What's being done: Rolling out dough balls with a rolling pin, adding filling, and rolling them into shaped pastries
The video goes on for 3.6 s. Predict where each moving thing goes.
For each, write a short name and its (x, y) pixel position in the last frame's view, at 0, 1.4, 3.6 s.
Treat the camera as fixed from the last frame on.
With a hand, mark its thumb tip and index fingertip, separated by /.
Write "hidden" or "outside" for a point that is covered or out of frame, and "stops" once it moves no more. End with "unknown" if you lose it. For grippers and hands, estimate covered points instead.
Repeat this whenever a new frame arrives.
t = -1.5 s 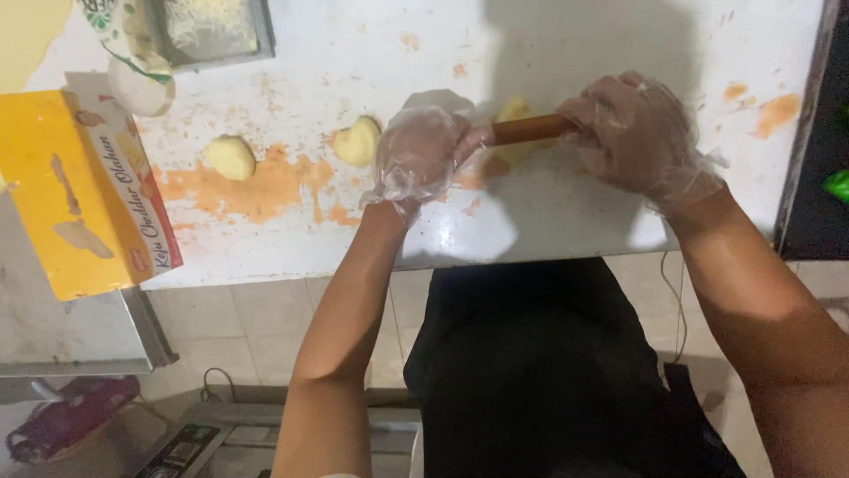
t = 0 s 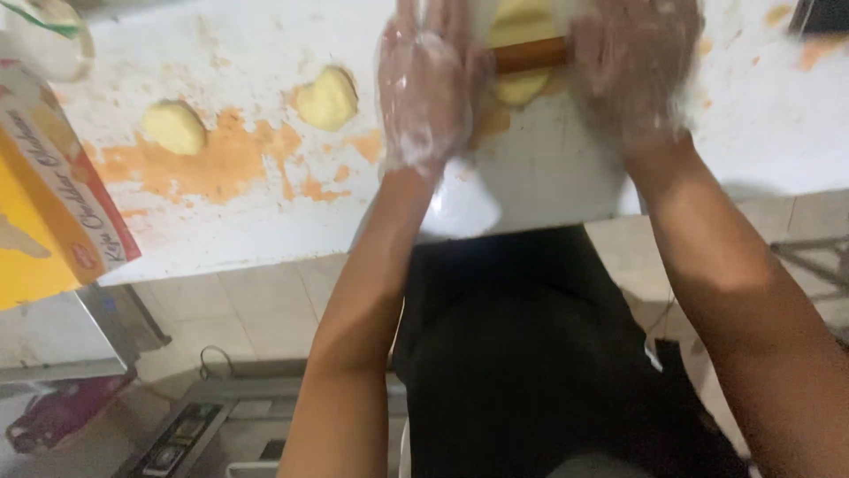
wooden rolling pin: (531, 54) (532, 80) outside
pale yellow dough piece: (523, 50) (516, 65) (518, 68)
left hand: (470, 48)/outside (473, 77)/(458, 13) outside
right hand: (590, 11)/(609, 24) (569, 71)/(580, 14) outside

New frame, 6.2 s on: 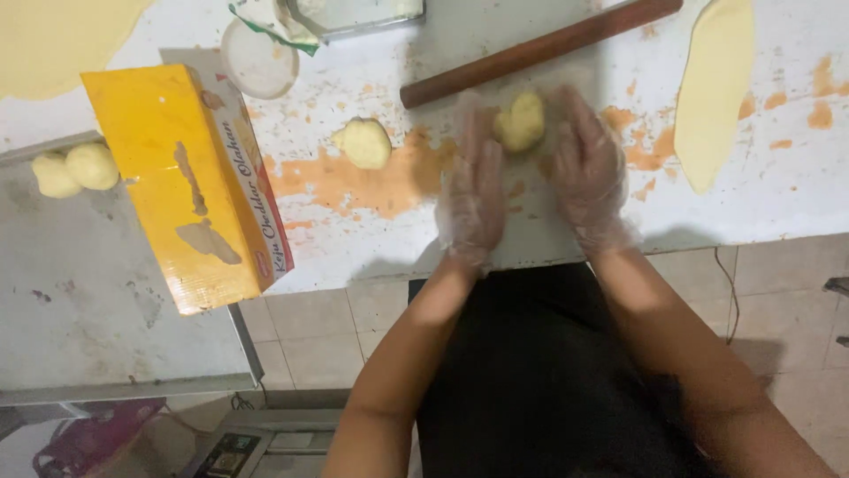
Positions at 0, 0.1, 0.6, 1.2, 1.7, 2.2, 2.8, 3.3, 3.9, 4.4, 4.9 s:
wooden rolling pin: (541, 50) (541, 50) (541, 50) (541, 50) (541, 50) (541, 50) (541, 50) (525, 28) (521, 156) (529, 133) (550, 195)
pale yellow dough piece: (520, 121) (530, 104) (524, 132) (518, 117) (516, 126) (520, 132) (512, 131) (511, 132) (518, 143) (523, 147) (520, 161)
left hand: (506, 150)/(494, 111) (520, 152)/(504, 116) (520, 148)/(518, 137) (514, 105)/(504, 125) (507, 170)/(500, 140) (462, 158)/(458, 151) (502, 128)/(497, 117) (479, 51)/(469, 43) (479, 182)/(478, 143) (502, 106)/(481, 52) (499, 191)/(480, 163)
right hand: (554, 129)/(546, 92) (547, 131)/(543, 94) (528, 151)/(538, 124) (534, 123)/(541, 111) (545, 137)/(556, 118) (536, 147)/(529, 134) (518, 105)/(521, 93) (579, 40)/(589, 36) (571, 158)/(579, 138) (608, 102)/(599, 69) (596, 151)/(597, 141)

